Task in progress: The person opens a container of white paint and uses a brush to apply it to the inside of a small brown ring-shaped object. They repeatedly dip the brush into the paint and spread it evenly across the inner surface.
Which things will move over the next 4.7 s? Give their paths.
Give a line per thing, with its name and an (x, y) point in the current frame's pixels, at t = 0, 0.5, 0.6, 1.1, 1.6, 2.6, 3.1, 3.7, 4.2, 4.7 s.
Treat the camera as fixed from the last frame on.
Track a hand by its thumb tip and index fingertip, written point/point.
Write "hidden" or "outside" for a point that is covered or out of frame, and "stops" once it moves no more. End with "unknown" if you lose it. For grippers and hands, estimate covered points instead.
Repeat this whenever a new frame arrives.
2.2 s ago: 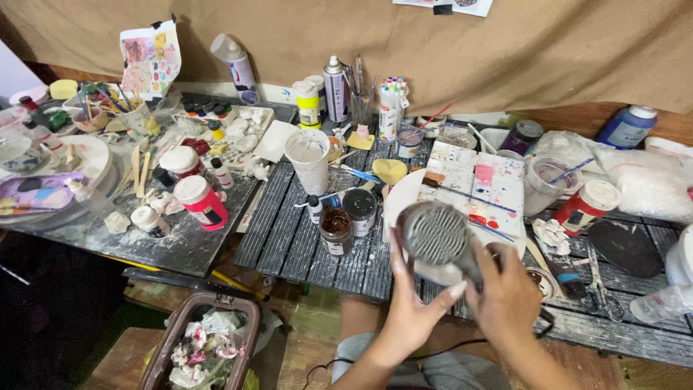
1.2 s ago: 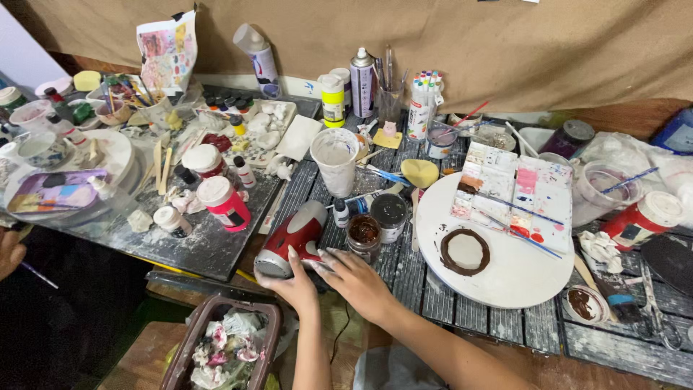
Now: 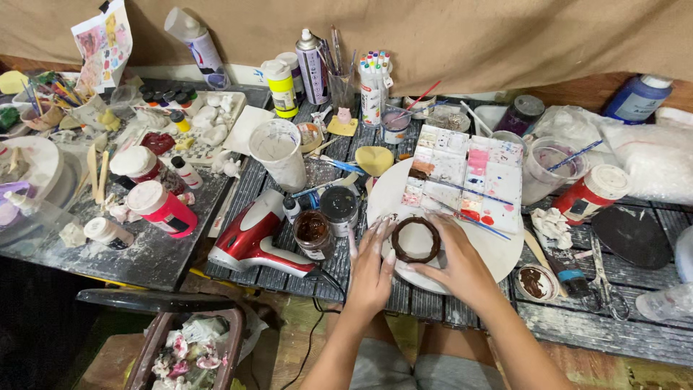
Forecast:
small brown ring-shaped piece: (416, 241) (418, 241) (418, 242) (424, 244) (492, 243) (503, 252) (445, 253) stops
left hand: (393, 252)/(386, 221) (394, 252)/(391, 221) (393, 251)/(390, 220) (393, 257)/(394, 223) (387, 255)/(397, 227) (378, 257)/(390, 234) (376, 259)/(379, 235) (347, 261)/(332, 237) (326, 251)/(278, 225) (325, 252)/(290, 232)
right hand: (412, 268)/(432, 214) (413, 268)/(432, 214) (414, 269)/(432, 214) (418, 271)/(441, 218) (500, 265)/(516, 221) (514, 273)/(517, 225) (442, 282)/(464, 226) (453, 276)/(461, 238) (373, 254)/(373, 213) (404, 231)/(403, 194)

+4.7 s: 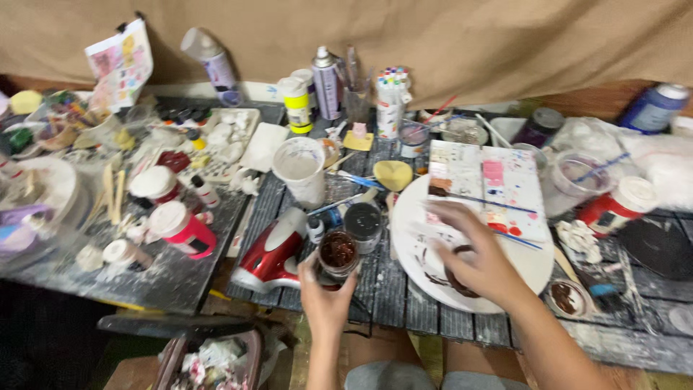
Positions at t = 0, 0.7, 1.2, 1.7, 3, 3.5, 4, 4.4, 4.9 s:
jar of brown paint: (337, 259) (492, 296) (560, 318) (591, 311) (482, 274) (474, 272) (438, 279) (375, 244) (374, 241)
white jar lid with brown-stained inside: (568, 298) (577, 304) (622, 328) (655, 316) (503, 256) (505, 257) (466, 260) (381, 220) (381, 223)
left hand: (354, 270)/(318, 250) (509, 321)/(468, 274) (563, 353)/(553, 295) (582, 347)/(595, 296) (486, 316)/(477, 254) (482, 313)/(464, 243) (457, 310)/(445, 250) (395, 262)/(360, 226) (399, 257)/(360, 219)
right hand: (437, 248)/(435, 211) (557, 318)/(613, 294) (614, 359)/(686, 297) (657, 319)/(660, 275) (507, 252)/(497, 216) (505, 252)/(496, 237) (460, 274)/(443, 232) (370, 225)/(389, 197) (369, 231)/(369, 207)

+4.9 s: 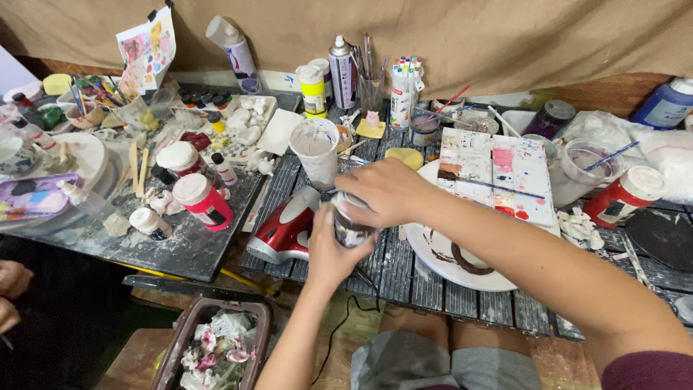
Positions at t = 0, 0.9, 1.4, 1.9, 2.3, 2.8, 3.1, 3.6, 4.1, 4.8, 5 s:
jar of brown paint: (351, 224) (339, 223) (338, 219) (353, 226) stops
white jar lid with brown-stained inside: (353, 205) (338, 207) (337, 209) (354, 216) stops
jar of white paint: hidden hidden (373, 216) (415, 169) (459, 214) (417, 207) (405, 200) (399, 202) (410, 191) (415, 194) (419, 195)
black jar lid: hidden hidden (372, 201) (452, 152) (504, 198) (641, 206) (574, 256) (571, 266) stops
blue speckled paintbrush: (611, 156) (611, 156) (611, 156) (611, 156) (611, 156) (611, 156) (611, 156) (611, 156) (610, 157) (633, 129) (644, 126)
left hand: (373, 240)/(337, 202) (367, 232)/(324, 207) (361, 221)/(313, 211) (407, 230)/(348, 204) (416, 201)/(434, 191) (381, 196)/(407, 194) (374, 203)/(399, 192) (364, 210)/(382, 197) (405, 211)/(386, 191) (411, 215)/(385, 195) (416, 216)/(388, 196)
right hand: (339, 211)/(343, 189) (324, 212)/(339, 195) (381, 221)/(354, 177) (430, 176)/(442, 136) (473, 214)/(484, 165) (613, 254)/(652, 195) (555, 285)/(591, 248) (560, 297)/(593, 256) (615, 168)/(633, 154) (646, 127)/(646, 129) (654, 124)/(659, 122)

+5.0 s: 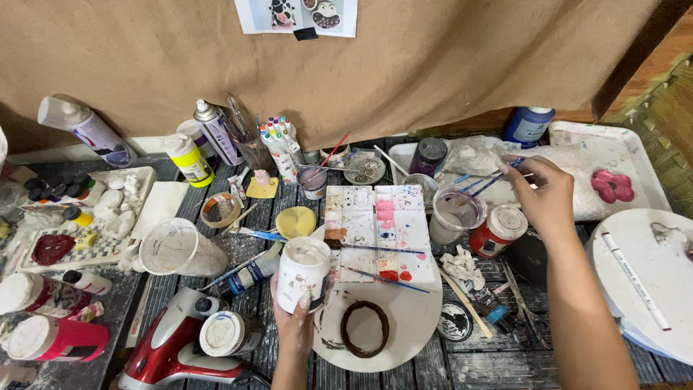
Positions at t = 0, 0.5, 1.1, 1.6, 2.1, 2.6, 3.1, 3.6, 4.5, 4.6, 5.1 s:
jar of white paint: (303, 275) (298, 278) (294, 281) (293, 283) (320, 282) (354, 310) (349, 315) (348, 310) (283, 292) (280, 288) (270, 286)
blue speckled paintbrush: (493, 180) (487, 188) (491, 191) (523, 258) (514, 272) (528, 330) (396, 351) (433, 310) (492, 281) (487, 278) (462, 272)
left hand: (306, 295)/(283, 268) (299, 298)/(279, 269) (276, 300)/(283, 271) (277, 303)/(279, 274) (287, 295)/(304, 263) (312, 284)/(349, 259) (308, 284)/(351, 264) (306, 282)/(346, 261) (250, 307)/(266, 278) (253, 305)/(272, 278) (282, 299)/(272, 282)
right hand: (506, 169)/(510, 165) (496, 179)/(501, 171) (492, 188)/(501, 188) (545, 245)/(544, 251) (519, 265)/(525, 269) (555, 333)/(543, 332) (407, 353)/(392, 335) (463, 300)/(453, 301) (534, 282)/(525, 289) (522, 279)/(511, 284) (490, 270)/(486, 270)

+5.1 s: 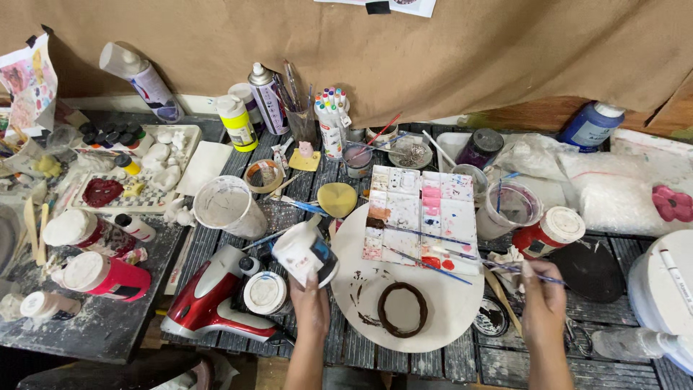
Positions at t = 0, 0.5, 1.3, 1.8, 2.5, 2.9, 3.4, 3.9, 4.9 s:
blue speckled paintbrush: (500, 265) (523, 261) (526, 267) (478, 209) (423, 185) (421, 187) (423, 189) (434, 190) (438, 189)
left hand: (312, 270)/(302, 253) (325, 262)/(294, 252) (324, 261)/(279, 252) (315, 281)/(290, 260) (343, 275)/(337, 261) (345, 275)/(341, 262) (369, 294)/(363, 272) stops
right hand: (526, 268)/(522, 268) (554, 268)/(551, 265) (560, 274)/(554, 273) (476, 212)/(477, 209) (437, 184)/(436, 182) (441, 188)/(439, 185) (443, 195)/(439, 186) (457, 198)/(452, 191) (459, 189)/(459, 191)

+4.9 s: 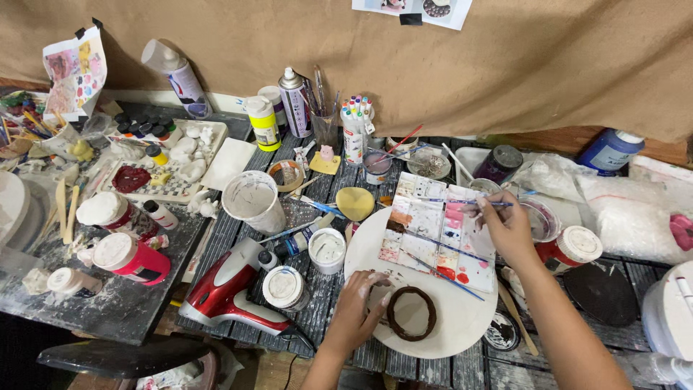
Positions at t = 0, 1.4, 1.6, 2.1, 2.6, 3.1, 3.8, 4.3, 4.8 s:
blue speckled paintbrush: (460, 202) (464, 203) (456, 205) (467, 205) (469, 206) (439, 203) (450, 218) (463, 209) (471, 212)
left hand: (388, 297)/(385, 277) (407, 353)/(396, 280) (407, 351)/(396, 279) (407, 351)/(397, 279) (410, 354)/(397, 281) (405, 351)/(398, 280) stops
right hand: (482, 203)/(481, 205) (485, 206)/(485, 209) (477, 206)/(479, 208) (487, 204)/(489, 210) (491, 204)/(491, 210) (453, 211)/(455, 206) (469, 233)/(469, 225) (492, 221)/(488, 214) (500, 223)/(499, 215)

